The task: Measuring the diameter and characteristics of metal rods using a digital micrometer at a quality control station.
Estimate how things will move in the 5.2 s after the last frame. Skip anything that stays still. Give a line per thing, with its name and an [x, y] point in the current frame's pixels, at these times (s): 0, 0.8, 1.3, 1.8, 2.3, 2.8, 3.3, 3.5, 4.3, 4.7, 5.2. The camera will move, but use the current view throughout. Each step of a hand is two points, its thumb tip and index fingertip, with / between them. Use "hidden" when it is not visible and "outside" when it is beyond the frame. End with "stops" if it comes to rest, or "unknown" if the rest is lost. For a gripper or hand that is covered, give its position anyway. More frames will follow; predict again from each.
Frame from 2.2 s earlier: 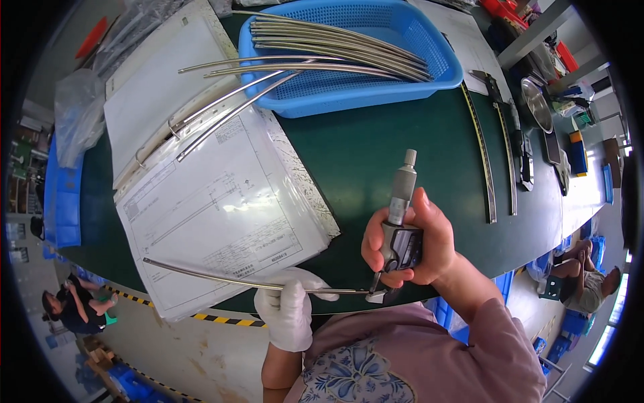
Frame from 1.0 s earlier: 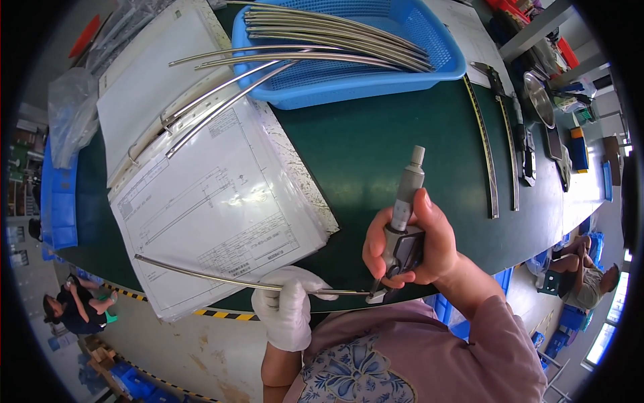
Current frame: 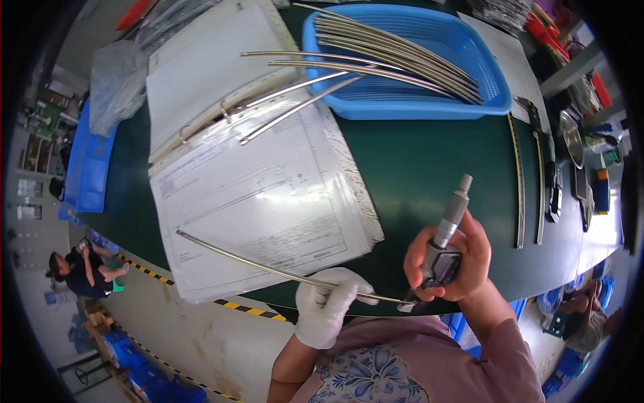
digital micrometer: [438, 250] [432, 249] [431, 250] [431, 251] [428, 248] [426, 247] [425, 252] [425, 254] [436, 256] [444, 243] [414, 305]
long thin metal rod: [294, 277] [294, 278] [296, 278] [297, 280] [302, 280] [302, 281] [298, 280] [299, 280] [297, 280] [258, 303] [246, 302]
left hand: [352, 283]/[363, 287] [344, 284]/[355, 286] [345, 284]/[353, 286] [345, 286]/[353, 288] [317, 279]/[340, 289] [313, 277]/[339, 287] [311, 276]/[336, 288] [313, 276]/[337, 289] [317, 280]/[345, 289] [273, 300]/[304, 294] [218, 274]/[217, 267]
right hand: [470, 206]/[423, 262] [454, 204]/[415, 259] [462, 205]/[414, 265] [459, 207]/[407, 265] [456, 205]/[402, 266] [452, 212]/[404, 264] [446, 245]/[406, 265] [458, 275]/[405, 268] [465, 231]/[413, 273] [479, 205]/[422, 258] [448, 319]/[377, 312]

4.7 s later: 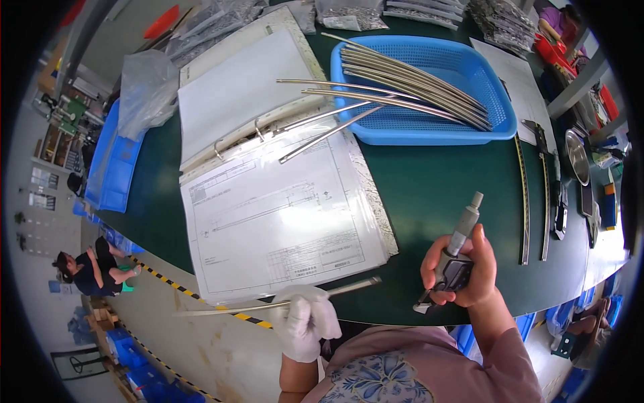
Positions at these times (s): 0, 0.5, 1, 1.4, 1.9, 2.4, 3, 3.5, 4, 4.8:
digital micrometer: [451, 256] [423, 310] [424, 309] [434, 293] [457, 260] [441, 255] [426, 265] [431, 263] [438, 262] [448, 262]
long thin metal rod: [282, 303] [270, 303] [274, 296] [283, 300] [311, 285] [322, 293] [320, 308] [324, 307] [332, 292] [316, 285]
left hand: [297, 301]/[324, 298] [246, 275]/[245, 270] [262, 277]/[246, 271] [314, 302]/[315, 293] [357, 292]/[362, 290] [373, 300]/[369, 297] [379, 323]/[381, 319] [379, 322]/[381, 317] [370, 304]/[376, 303] [387, 302]/[391, 306]
right hand: [483, 221]/[431, 269] [453, 323]/[389, 317] [445, 331]/[392, 321] [457, 312]/[406, 304] [497, 225]/[437, 266] [461, 218]/[425, 256] [440, 230]/[410, 274] [449, 223]/[411, 276] [461, 223]/[413, 276] [474, 221]/[434, 268]

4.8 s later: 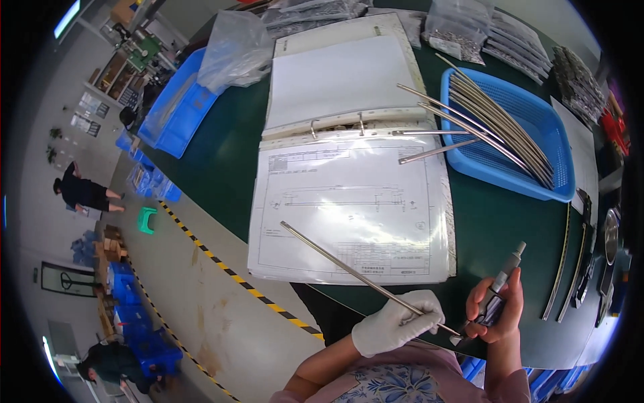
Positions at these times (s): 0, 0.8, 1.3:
digital micrometer: [493, 295] [525, 266] [518, 259]
right hand: [522, 266]/[482, 298] [533, 254]/[528, 249] [520, 250]/[528, 255]

